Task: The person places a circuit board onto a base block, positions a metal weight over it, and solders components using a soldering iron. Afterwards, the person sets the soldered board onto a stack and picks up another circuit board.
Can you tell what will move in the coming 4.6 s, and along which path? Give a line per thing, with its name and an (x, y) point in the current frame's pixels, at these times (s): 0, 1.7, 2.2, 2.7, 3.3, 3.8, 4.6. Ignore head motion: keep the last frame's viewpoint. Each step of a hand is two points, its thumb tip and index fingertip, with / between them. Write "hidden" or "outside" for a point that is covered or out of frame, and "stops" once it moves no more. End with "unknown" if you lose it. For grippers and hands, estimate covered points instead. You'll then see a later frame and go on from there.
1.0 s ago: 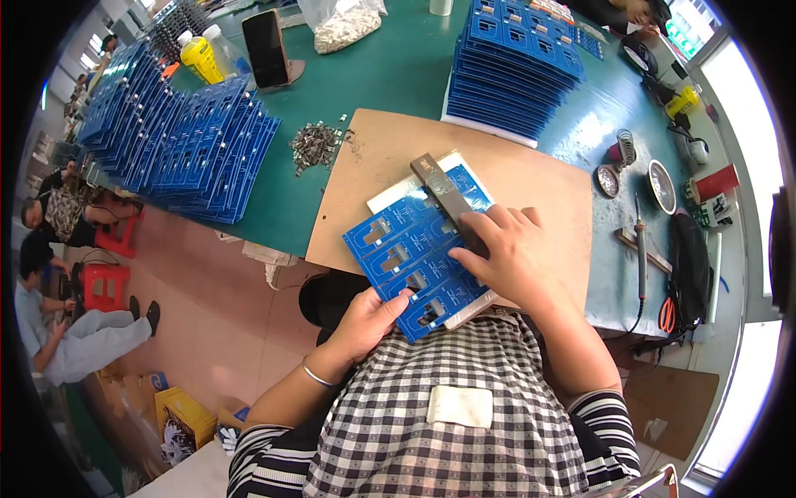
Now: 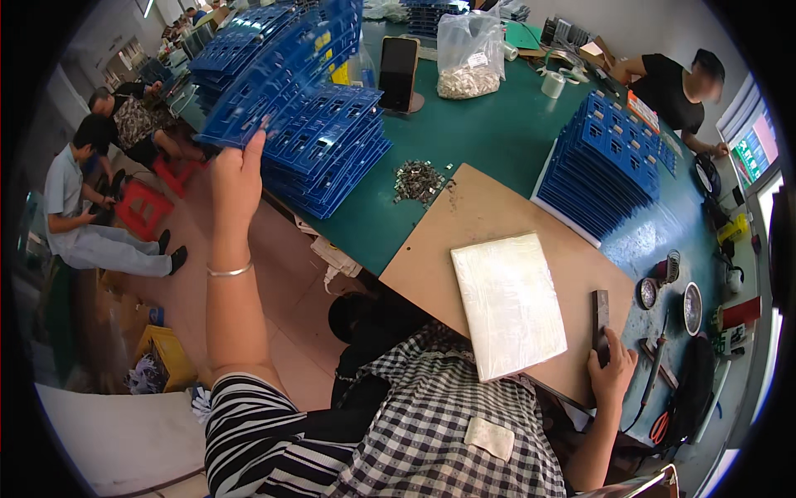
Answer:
metal bar weight: (601, 326) (601, 353) stops
white and brown base block: (507, 305) (520, 319) (693, 166) (629, 121) (621, 126) (619, 106) (466, 218)
blue circuit board panel: (622, 139) (622, 139) (622, 139) (622, 139) (622, 139) (614, 147) (417, 277)
right hand: (596, 357)/(609, 330) (522, 361)/(526, 336) (716, 242)/(705, 218) (661, 145)/(658, 148) (648, 145)/(650, 147) (656, 130)/(663, 128) (543, 245)/(579, 224)

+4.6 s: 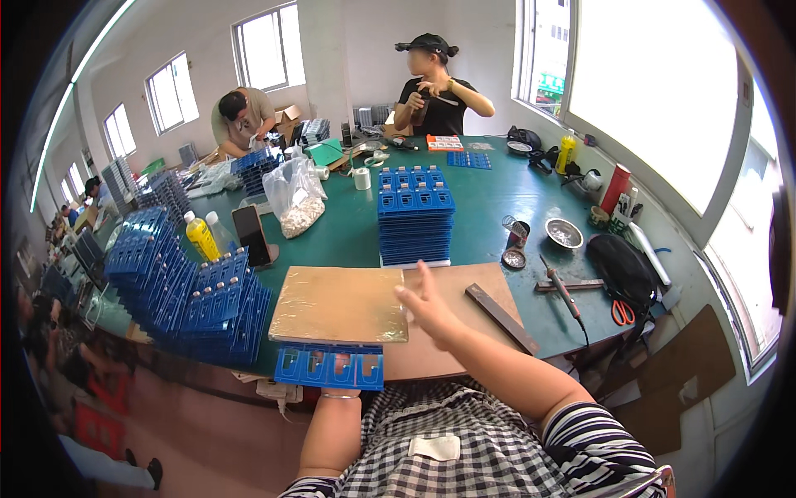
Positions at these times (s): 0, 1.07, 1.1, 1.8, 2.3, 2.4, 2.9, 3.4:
white and brown base block: (340, 305) (439, 317) (442, 322) (415, 325) stops
blue circuit board panel: (330, 355) (426, 340) (430, 344) (410, 346) stops
left hand: (323, 313)/(336, 291) (444, 320)/(456, 298) (449, 326)/(462, 304) (437, 353)/(452, 335) (432, 350)/(445, 337) (426, 344)/(436, 333) (412, 361)/(414, 347) (414, 362)/(416, 347)
right hand: (392, 287)/(412, 259) (471, 346)/(481, 314) (479, 351)/(484, 322) (461, 357)/(457, 343) (454, 347)/(431, 324) (454, 347)/(429, 324) (456, 340)/(439, 304) (509, 340)/(516, 316)

